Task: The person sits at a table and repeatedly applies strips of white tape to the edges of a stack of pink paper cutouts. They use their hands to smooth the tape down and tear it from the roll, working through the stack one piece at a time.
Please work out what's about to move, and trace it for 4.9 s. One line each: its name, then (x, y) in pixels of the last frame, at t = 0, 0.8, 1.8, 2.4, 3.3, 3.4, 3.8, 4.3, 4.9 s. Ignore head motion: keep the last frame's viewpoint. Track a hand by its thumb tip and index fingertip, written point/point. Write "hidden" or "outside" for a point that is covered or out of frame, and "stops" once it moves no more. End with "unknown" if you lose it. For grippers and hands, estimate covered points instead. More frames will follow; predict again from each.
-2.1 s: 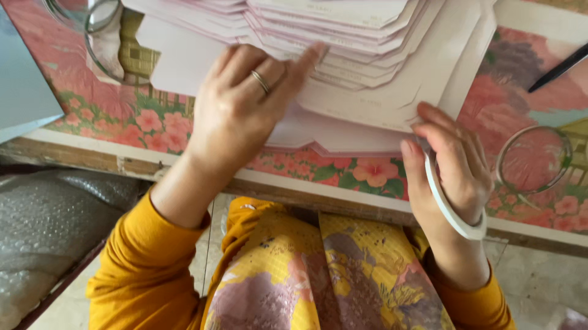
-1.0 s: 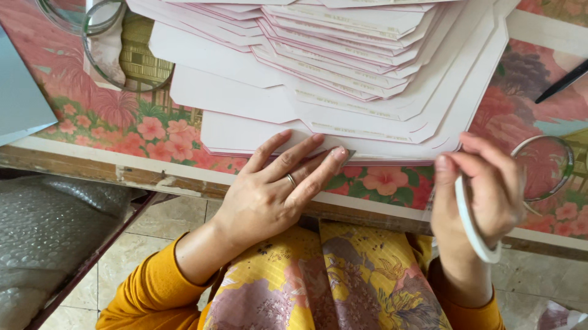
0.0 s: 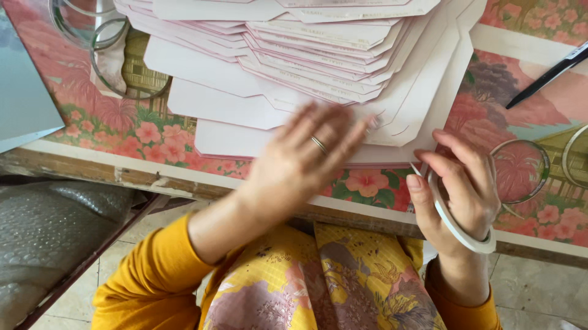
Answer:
white tape roll: (457, 218) (414, 223) (456, 213) (424, 227) (424, 222) (418, 220) (464, 219) (483, 229) (477, 236)
pink paper cutout: (317, 115) (298, 118) hidden hidden hidden hidden hidden hidden hidden
pink paper cutout: (271, 142) (271, 142) (328, 118) (305, 123) (305, 123) (305, 123) (305, 123) (305, 123) hidden
pink paper cutout: hidden hidden hidden (310, 147) (310, 147) (310, 147) (310, 147) (320, 146) (309, 118)
left hand: (336, 151)/(369, 120) (296, 176)/(323, 154) (300, 101)/(328, 81) (297, 167)/(322, 140) (282, 183)/(308, 162) (283, 190)/(311, 163) (289, 176)/(325, 158) (409, 191)/(451, 173) (365, 176)/(385, 136)
right hand: (413, 176)/(422, 156) (372, 161)/(372, 151) (422, 164)/(431, 138) (384, 172)/(383, 161) (378, 166)/(370, 152) (373, 161)/(367, 145) (434, 152)/(440, 144) (453, 162)/(452, 156) (447, 166)/(455, 145)

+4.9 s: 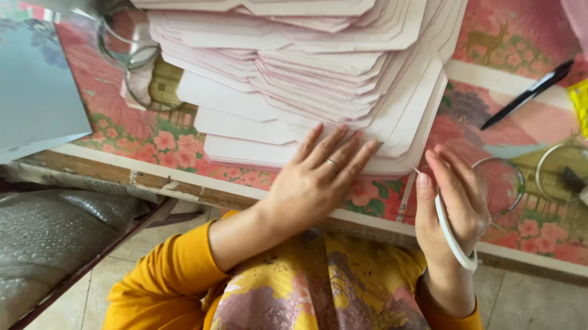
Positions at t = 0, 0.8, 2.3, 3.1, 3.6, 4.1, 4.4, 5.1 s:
white tape roll: (454, 235) (412, 224) (408, 234) (439, 220) (427, 219) (398, 229) (380, 217) (438, 222)
pink paper cutout: (308, 131) (294, 130) hidden hidden hidden hidden hidden hidden
pink paper cutout: hidden hidden (253, 142) (253, 142) (314, 129) (285, 126) (285, 126) hidden
pink paper cutout: hidden hidden hidden hidden hidden (245, 144) (245, 144) (318, 129)
left hand: (356, 183)/(372, 146) (292, 179)/(317, 159) (302, 168)/(315, 146) (364, 195)/(399, 167) (286, 108)/(316, 90) (300, 165)/(322, 143) (282, 181)/(309, 160) (346, 149)/(362, 134)
right hand: (426, 173)/(432, 155) (378, 167)/(380, 155) (370, 178)/(368, 163) (407, 165)/(406, 165) (395, 161)/(394, 145) (361, 175)/(357, 162) (351, 161)/(339, 149) (422, 158)/(425, 158)

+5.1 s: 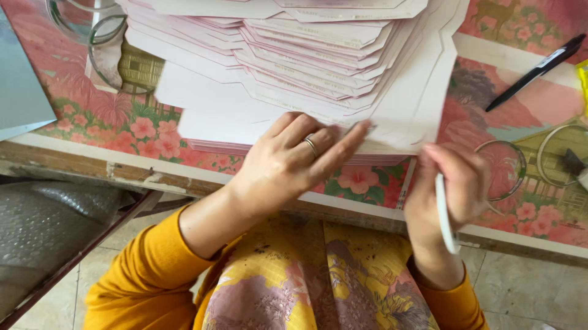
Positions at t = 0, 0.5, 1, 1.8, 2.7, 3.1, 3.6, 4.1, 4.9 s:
white tape roll: (446, 214) (423, 234) (456, 209) (413, 247) (402, 237) (445, 245) (445, 234) (422, 232) (395, 233)
pink paper cutout: (317, 115) (301, 114) (296, 109) (296, 109) hidden hidden hidden hidden hidden
stack of pink paper cutouts: (303, 148) (303, 148) (302, 142) (299, 168) stops
pink paper cutout: hidden hidden hidden (298, 161) (295, 161) (295, 161) (295, 161) (310, 127) (285, 119)
left hand: (348, 137)/(368, 120) (381, 186)/(382, 133) (218, 160)/(162, 118) (225, 197)/(180, 157) (264, 218)/(285, 197) (274, 211)/(298, 191) (364, 219)/(390, 197) (284, 109)/(320, 94) (279, 216)/(301, 199)
right hand: (429, 145)/(433, 146) (399, 165)/(392, 163) (419, 160)/(431, 137) (368, 205)/(380, 179) (345, 198)/(342, 179) (404, 192)/(404, 181) (401, 191)/(404, 191) (383, 211)/(388, 167) (345, 192)/(343, 178)

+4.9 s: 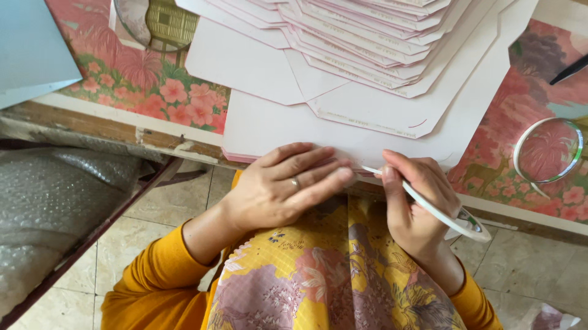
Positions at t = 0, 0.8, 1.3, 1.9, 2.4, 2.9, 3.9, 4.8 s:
white tape roll: (447, 213) (519, 230) (495, 193) (475, 212) (481, 214) (520, 227) (437, 203) (507, 221)
pink paper cutout: (331, 136) (340, 128) (358, 85) (332, 87) (332, 87) (332, 87) hidden hidden
pink paper cutout: hidden hidden (328, 130) (328, 130) (328, 130) (332, 125) (325, 81) (325, 81)
pink paper cutout: hidden hidden hidden hidden hidden hidden (318, 124) (348, 110)
left hand: (322, 191)/(347, 174) (397, 159)/(442, 150) (360, 71)/(393, 56) (345, 155)/(365, 123) (318, 166)/(341, 144) (431, 182)/(471, 172) (308, 170)/(330, 150) (387, 125)/(430, 113)
right hand: (391, 167)/(389, 153) (483, 170)/(494, 175) (468, 179)/(455, 127) (421, 167)/(422, 152) (442, 157)/(452, 151) (480, 164)/(493, 171) (385, 153)/(378, 144) (477, 159)/(493, 161)

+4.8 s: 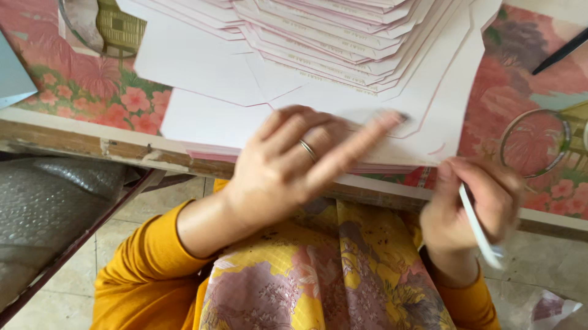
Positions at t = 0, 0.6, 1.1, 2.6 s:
white tape roll: (480, 226) (415, 249) (410, 224) (408, 250)
pink paper cutout: (308, 119) (291, 98) (283, 96) (283, 96)
pink paper cutout: hidden (259, 133) (259, 133) (280, 105)
left hand: (348, 133)/(387, 120) (366, 191)/(379, 146) (280, 178)/(307, 153) (350, 179)/(366, 145)
right hand: (448, 163)/(465, 164) (358, 205)/(361, 200) (371, 159)/(366, 152) (378, 200)/(386, 188)

